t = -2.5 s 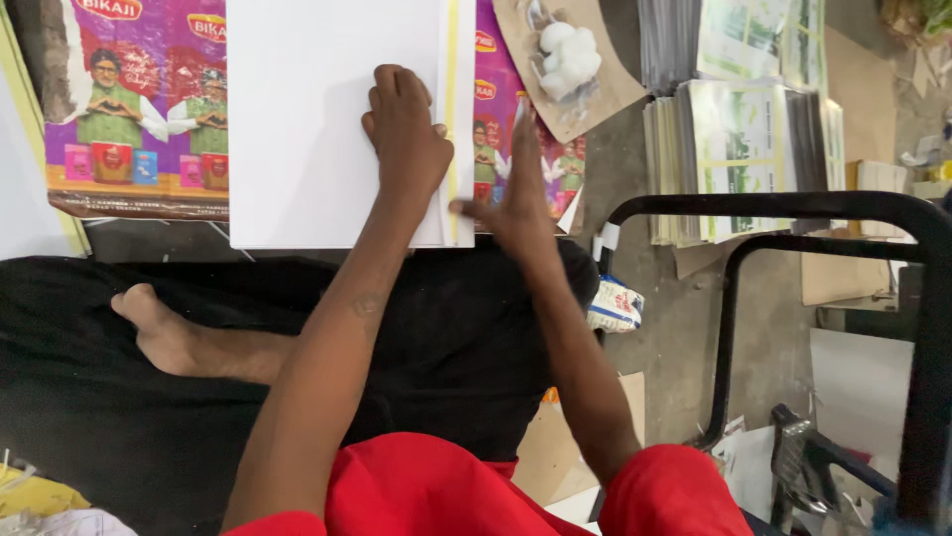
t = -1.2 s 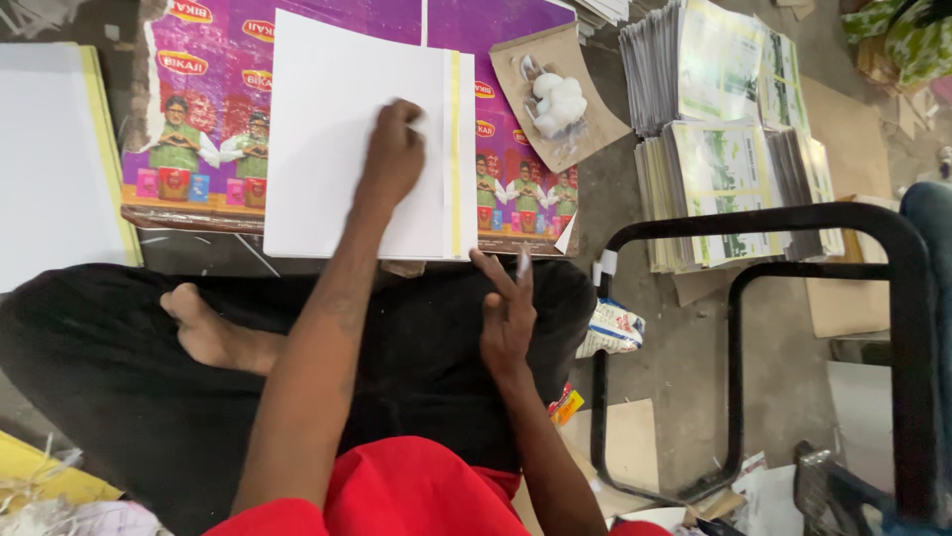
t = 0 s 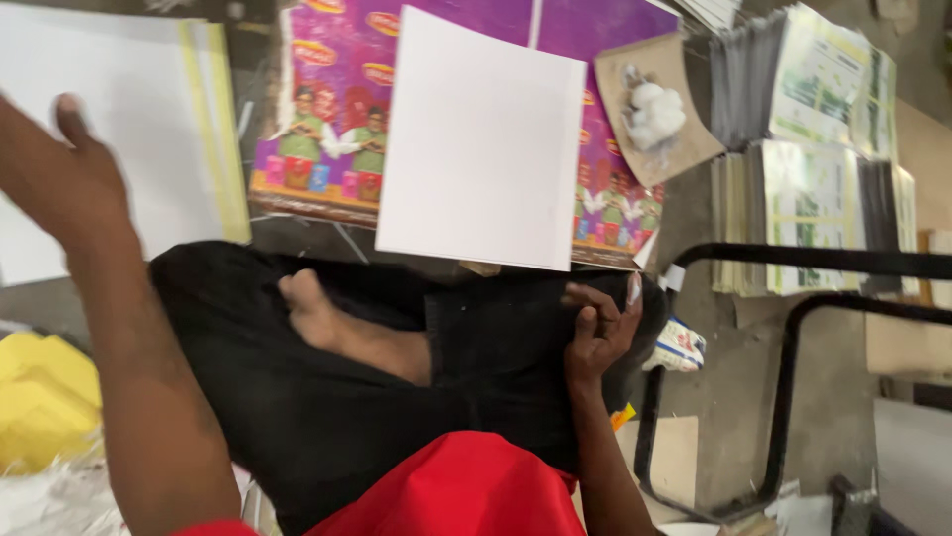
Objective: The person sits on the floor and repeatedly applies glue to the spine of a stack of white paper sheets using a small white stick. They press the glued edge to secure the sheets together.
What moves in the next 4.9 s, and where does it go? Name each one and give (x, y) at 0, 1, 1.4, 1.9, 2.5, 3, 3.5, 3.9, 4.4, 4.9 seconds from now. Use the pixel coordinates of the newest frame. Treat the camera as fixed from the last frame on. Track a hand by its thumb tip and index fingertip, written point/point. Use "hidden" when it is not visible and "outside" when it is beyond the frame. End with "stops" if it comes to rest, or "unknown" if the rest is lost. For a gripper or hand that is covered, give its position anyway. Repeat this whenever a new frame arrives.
white folded sheet with yellow strip: (482, 146) (482, 146) (482, 146) (482, 146) (482, 146) (482, 146) (460, 141) stops
right hand: (591, 303)/(638, 272) (701, 150)/(688, 129) (643, 184)/(648, 147) (600, 68)/(592, 45) (577, 134)/(551, 109) (548, 280)/(533, 244) (568, 275)/(599, 228) (581, 267)/(625, 218) (591, 250)/(644, 201) (528, 159)/(622, 81)

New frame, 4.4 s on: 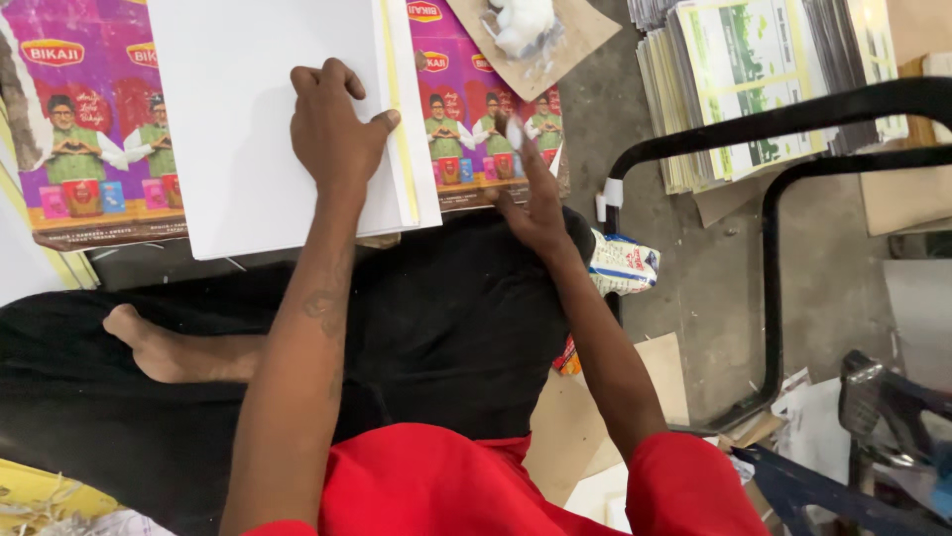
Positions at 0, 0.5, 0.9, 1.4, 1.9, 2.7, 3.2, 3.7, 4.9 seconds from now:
white folded sheet with yellow strip: (286, 119) (291, 117) (294, 126) (289, 124) (287, 125) (214, 135) (115, 172) outside outside
left hand: (394, 119)/(355, 104) (389, 119)/(355, 102) (386, 125)/(356, 107) (378, 126)/(356, 108) (377, 130)/(362, 116) (153, 150)/(84, 135) unknown
right hand: (482, 189)/(516, 120) (388, 110)/outside (377, 5)/outside (396, 113)/outside (406, 232)/(479, 126) (441, 250)/(516, 187) (436, 254)/(497, 182) (483, 206)/(494, 125) (445, 116)/(391, 97)

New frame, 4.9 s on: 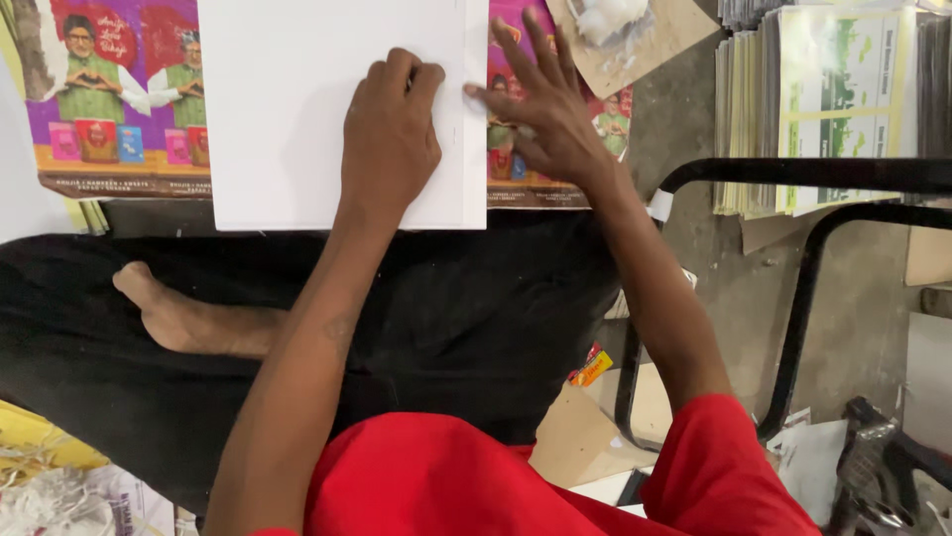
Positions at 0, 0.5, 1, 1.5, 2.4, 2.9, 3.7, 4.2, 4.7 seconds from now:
white folded sheet with yellow strip: (342, 112) (342, 112) (355, 127) (355, 109) (363, 92) (354, 91) (352, 97) (355, 103) (355, 92)
left hand: (418, 109)/(434, 78) (444, 103)/(434, 86) (486, 142)/(411, 70) (472, 125)/(424, 93) (472, 122)/(439, 99) (474, 118)/(444, 117) (460, 114)/(445, 117) (458, 127)/(434, 88) (454, 126)/(433, 91)
right hand: (516, 121)/(465, 91) (489, 284)/(462, 236) (504, 274)/(526, 223) (523, 234)/(559, 192) (495, 154)/(578, 92) (473, 159)/(552, 97) (484, 120)/(564, 50) (469, 41)/outside unknown

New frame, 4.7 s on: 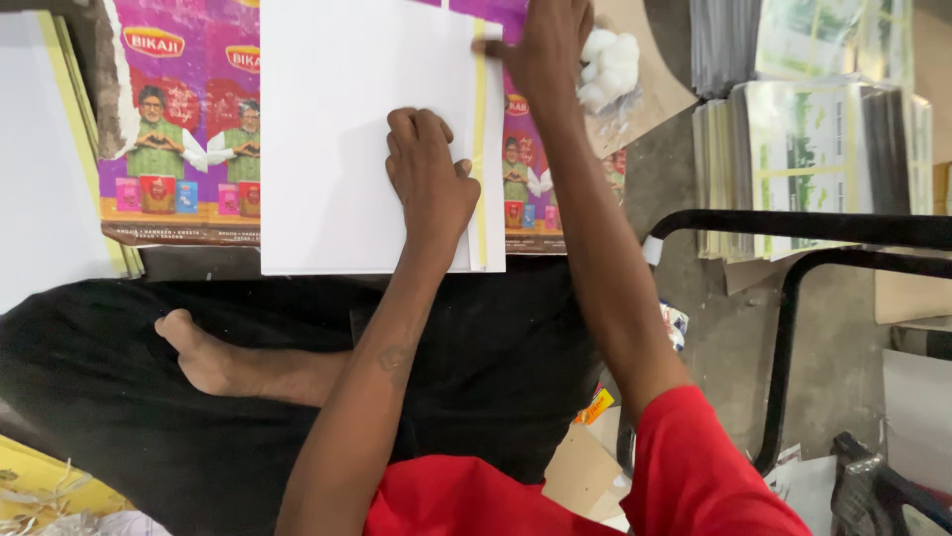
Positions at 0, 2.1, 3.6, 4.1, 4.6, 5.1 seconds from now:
white folded sheet with yellow strip: (372, 137) (45, 194) stops
white folded sheet with yellow strip: hidden (375, 156) (375, 156) (370, 145) (371, 139) (359, 137)

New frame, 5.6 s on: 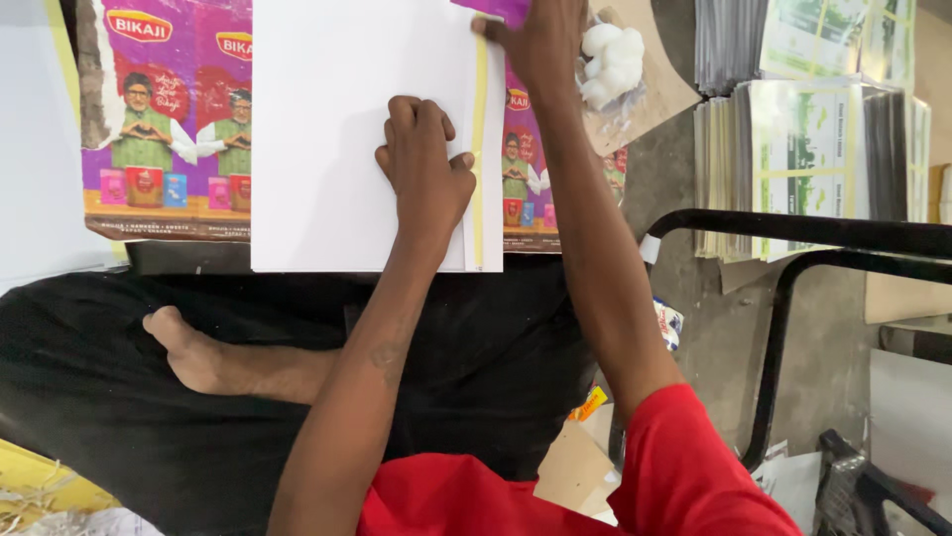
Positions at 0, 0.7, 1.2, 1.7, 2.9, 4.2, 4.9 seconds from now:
white folded sheet with yellow strip: (367, 134) (374, 136) (378, 113) (403, 152) outside stops
brown cardboard piece with white glue lump: (622, 71) (622, 71) (622, 71) (622, 71) (622, 71) (602, 66) (627, 99)
left hand: (463, 166)/(450, 143) (462, 163)/(451, 145) (298, 104)/(173, 47) (313, 183)/(271, 158) outside (229, 334)/(158, 296) (199, 309)/(177, 279)
right hand: (477, 27)/outside (462, 285)/(557, 197) (529, 341)/(664, 303) (561, 309)/(669, 287) (538, 296)/(630, 250) (693, 132)/(759, 141) (668, 186)/(755, 201)

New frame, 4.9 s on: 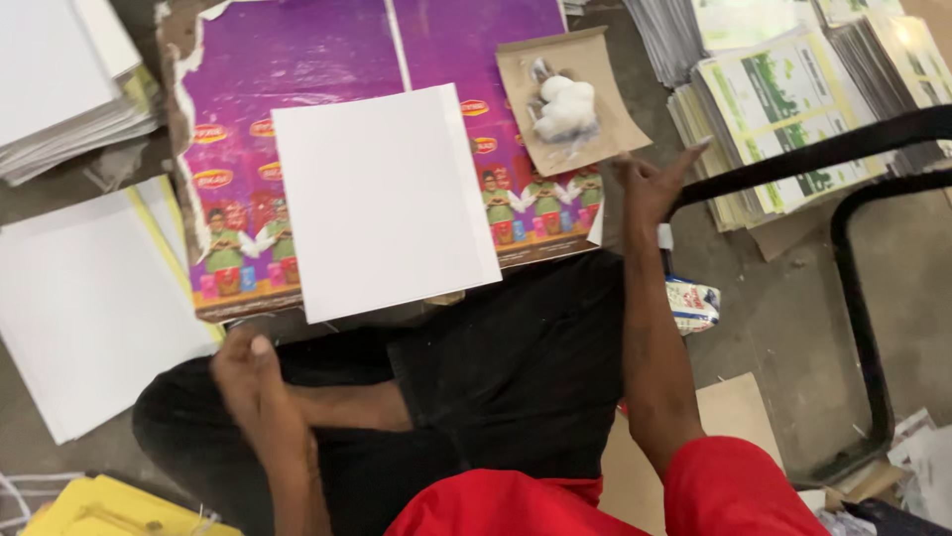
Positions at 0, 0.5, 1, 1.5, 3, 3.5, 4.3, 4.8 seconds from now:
stack of white paper sheets: (387, 203) (368, 209) (361, 206) (345, 206) stops
left hand: (265, 350)/(250, 337) (297, 312)/(323, 307) (299, 313)/(309, 318) (287, 312)/(300, 313) (378, 186)/(373, 179) (377, 191)/(380, 157) (375, 190)/(373, 158) (367, 191)/(370, 156)
right hand: (624, 155)/(710, 139) (488, 237)/(526, 205) (466, 251)/(511, 205) (443, 247)/(510, 188) (429, 265)/(448, 189) (631, 162)/(624, 114) (554, 170)/(549, 144) (437, 92)/(444, 110)

